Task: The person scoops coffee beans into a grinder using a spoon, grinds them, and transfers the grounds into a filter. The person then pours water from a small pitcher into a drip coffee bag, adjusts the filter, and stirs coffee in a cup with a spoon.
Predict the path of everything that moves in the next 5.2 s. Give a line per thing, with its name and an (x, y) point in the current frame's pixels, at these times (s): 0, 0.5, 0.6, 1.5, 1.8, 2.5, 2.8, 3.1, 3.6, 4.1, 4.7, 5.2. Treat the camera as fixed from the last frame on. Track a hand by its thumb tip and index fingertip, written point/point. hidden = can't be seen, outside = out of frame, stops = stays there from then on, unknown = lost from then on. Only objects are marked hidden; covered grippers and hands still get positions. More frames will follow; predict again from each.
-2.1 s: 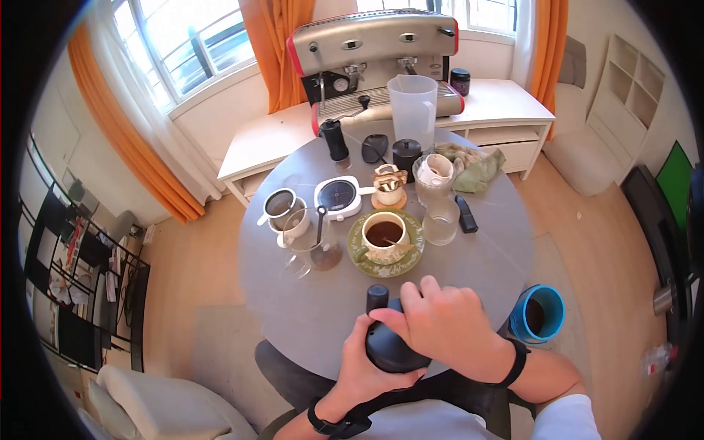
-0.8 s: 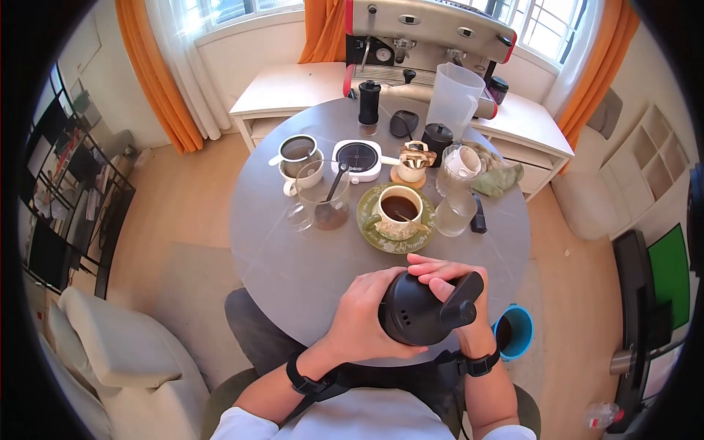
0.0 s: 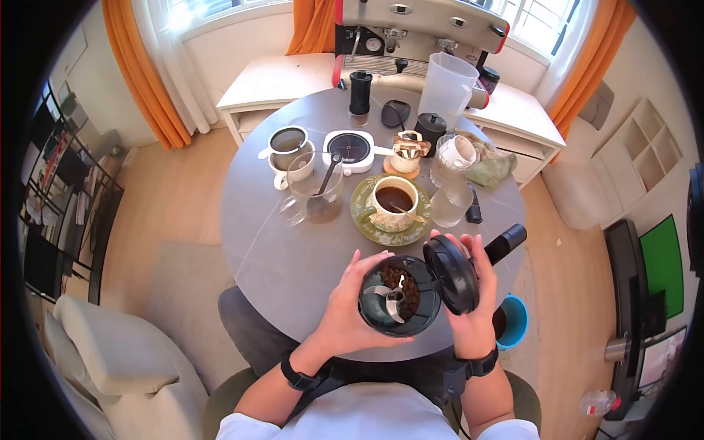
dark chopper bowl with blades and coffee beans: (398, 296) (382, 287) (384, 287) (371, 271) (386, 272) stops
black chopper lid with crank: (456, 272) (483, 261) (477, 261) (450, 254) stops
slim black hand grinder body: (360, 95) (360, 95) (360, 95) (360, 95) (360, 95) (360, 95) (360, 95) (360, 95) (363, 94) (349, 66) (294, 283) (320, 286)
metal grinder crank with black cap and knob: (382, 73) (382, 73) (382, 73) (382, 73) (382, 73) (382, 73) (382, 73) (382, 73) (384, 72) (373, 35) (356, 285) (348, 296)
left hand: (409, 335)/(388, 255) (397, 330)/(369, 248) (397, 332)/(371, 248) (382, 305)/(352, 242) (394, 310)/(358, 228) (274, 237)/(263, 215) (287, 225)/(284, 198) (285, 219)/(282, 182) (364, 90)/(356, 65) (351, 58)/(347, 29) (320, 301)/(281, 228) (345, 295)/(335, 256)
right hand: (479, 240)/(459, 234) (492, 242)/(493, 242) (487, 241)/(490, 240) (479, 236)/(488, 248) (526, 217)/(516, 231) (510, 209)/(502, 229) (509, 210)/(501, 229) (511, 210)/(502, 230) (510, 211)/(502, 231) (510, 211)/(500, 230) (432, 330)/(454, 252) (389, 333)/(382, 318)

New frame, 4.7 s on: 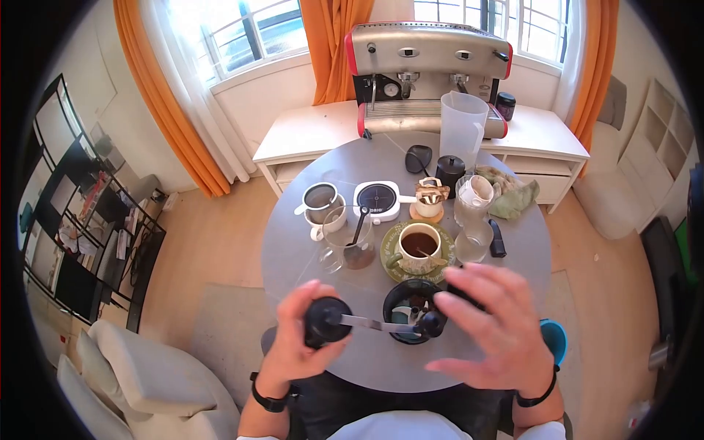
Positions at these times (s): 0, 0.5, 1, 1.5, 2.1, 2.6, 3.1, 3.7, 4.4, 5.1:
slim black hand grinder body: (326, 322) (349, 325) (350, 333) (353, 311) (369, 323) (344, 322) (319, 306) (371, 371) (337, 322) (302, 312)
metal grinder crank with black cap and knob: (376, 323) (373, 333) (427, 326) (447, 328) (394, 331) (375, 358) (356, 346) (388, 373) (357, 363) (343, 342)
left hand: (348, 337)/(311, 280) (370, 332)/(361, 300) (364, 345)/(357, 327) (362, 314)/(354, 301) (386, 340)/(379, 319) (372, 333)/(370, 312) (351, 321)/(342, 303) (399, 390)/(394, 370) (370, 331)/(362, 316) (337, 322)/(323, 306)
right hand: (436, 360)/(446, 296) (409, 364)/(402, 351) (437, 347)/(431, 329) (453, 343)/(442, 341) (419, 362)/(402, 337) (387, 436)/(358, 412) (380, 402)/(385, 382) (354, 348)/(379, 327) (369, 418)/(355, 405) (388, 389)/(398, 369)

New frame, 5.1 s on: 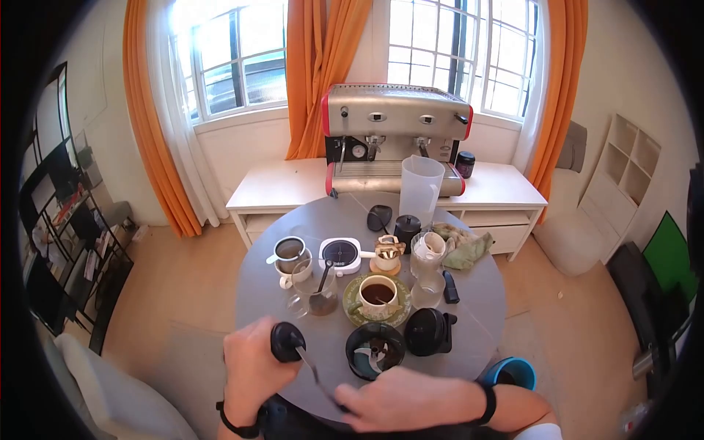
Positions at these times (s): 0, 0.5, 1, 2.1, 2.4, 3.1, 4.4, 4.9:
slim black hand grinder body: (275, 344) (297, 350) (301, 377) (275, 343) (315, 389) (347, 396) (308, 378) (276, 350)
metal grinder crank with black cap and knob: (311, 371) (320, 380) hidden (308, 369) (355, 368) (367, 359) (354, 374) (311, 381)
left hand: (306, 353)/(294, 338) (326, 353)/(318, 342) (365, 378)/(358, 370) (299, 351)/(290, 338) (334, 393)/(326, 374) (371, 404)/(369, 392) (327, 381)/(318, 366) (299, 351)/(292, 340)
right hand: (354, 413)/(361, 395) (323, 437)/(333, 416) (315, 402)/(332, 387) (330, 423)/(338, 407) (373, 353)/(384, 339) (366, 332)/(378, 324) (386, 372)/(395, 360) (334, 436)/(336, 418)

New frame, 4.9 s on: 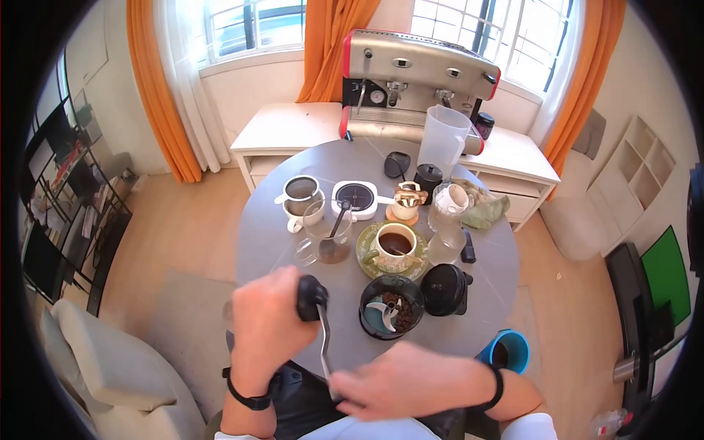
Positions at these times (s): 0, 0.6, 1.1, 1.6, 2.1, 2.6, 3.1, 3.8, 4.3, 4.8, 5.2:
slim black hand grinder body: (286, 304) (356, 359) (342, 366) (329, 327) (332, 284) (341, 267) (328, 287) (332, 316) (289, 272) (350, 143) (363, 152)
metal grinder crank with black cap and knob: (326, 341) (394, 319) (386, 325) (365, 329) (483, 282) (460, 291) (417, 299) (360, 328) (356, 264) (375, 113) (381, 126)
left hand: (312, 304)/(306, 291) (382, 372)/(384, 354) (373, 370)/(366, 349) (347, 337)/(339, 318) (379, 300)/(383, 297) (378, 288)/(378, 288) (358, 301)/(345, 289) (354, 335)/(343, 312) (325, 303)/(324, 247) (358, 136)/(344, 122) (366, 146)/(353, 142)
right hand: (350, 408)/(353, 386) (394, 277)/(407, 263) (407, 295)/(416, 278) (389, 349)/(406, 353) (471, 305)/(477, 309) (449, 318)/(455, 322) (423, 332)/(428, 310) (413, 350)/(386, 330) (482, 324)/(468, 252) (515, 286)/(501, 284) (511, 285)/(498, 285)

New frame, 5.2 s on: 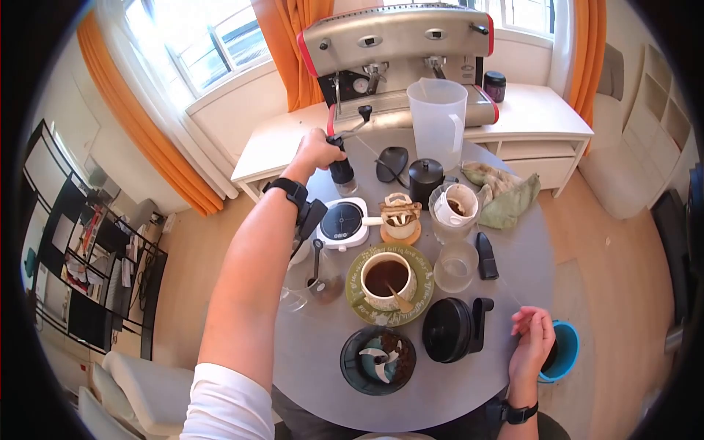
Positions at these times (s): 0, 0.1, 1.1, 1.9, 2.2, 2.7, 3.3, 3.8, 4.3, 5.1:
dark chopper bowl with blades and coffee beans: (377, 360) (377, 360) (389, 353) (352, 361) (371, 358) (381, 355) stops
white mug with metal mesh filter: (283, 236) (283, 236) (283, 236) (283, 236) (283, 236) (283, 236) (282, 236) (228, 292) (292, 338) (325, 337)
long thin metal spoon: hidden hidden hidden hidden hidden hidden hidden hidden (301, 347) (327, 344)
left hand: (344, 155)/(330, 154) (346, 155)/(333, 154) (393, 390)/(353, 327) (352, 405)/(319, 345) (360, 402)/(336, 342) (345, 395)/(328, 334) (281, 259)/(287, 270) (222, 318)/(231, 327) (274, 358)/(284, 366) (308, 361)/(317, 368)
right hand: (539, 312)/(524, 311) (538, 313)/(524, 311) (527, 311)/(522, 305) (522, 313)/(519, 308) stops

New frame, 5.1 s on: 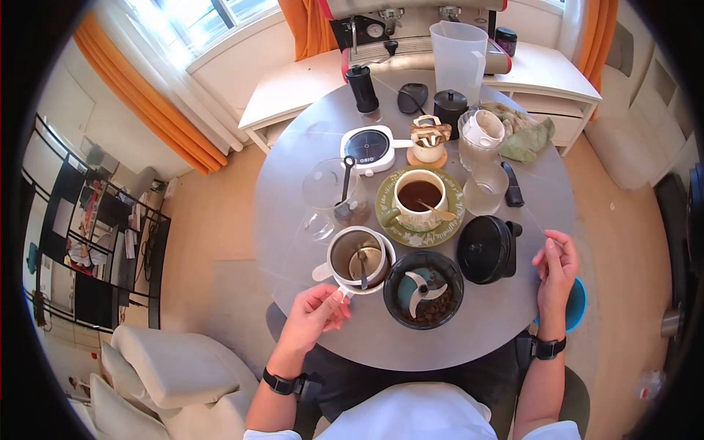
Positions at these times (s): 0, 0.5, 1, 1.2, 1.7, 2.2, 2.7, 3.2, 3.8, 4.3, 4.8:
dark chopper bowl with blades and coffee beans: (424, 289) (424, 289) (432, 299) (416, 332) (289, 315) (304, 293) (297, 278) (305, 286) (301, 257) (310, 229) (313, 224)
long thin metal spoon: (362, 267) (360, 266) (360, 266) (360, 266) (360, 263) (392, 217) (342, 278) (325, 312) (347, 272) (377, 252) (382, 251)
left hand: (338, 292)/(347, 301) (412, 337)/(387, 288) (433, 350)/(408, 292) (420, 364)/(382, 305) (307, 373)/(242, 281) (311, 327)/(232, 273) (300, 324)/(217, 256) (306, 320)/(231, 265) (304, 295)/(262, 229) (311, 271)/(337, 207) (316, 274)/(357, 208)
right hand: (550, 239)/(547, 233) (548, 241)/(544, 235) (471, 330)/(473, 303) (454, 353)/(442, 329) (374, 292)/(368, 269) (438, 230)/(426, 227) (411, 305)/(394, 297) (387, 355)/(352, 349) (418, 309)/(386, 290) (433, 277)/(415, 263) (435, 280)/(422, 269)

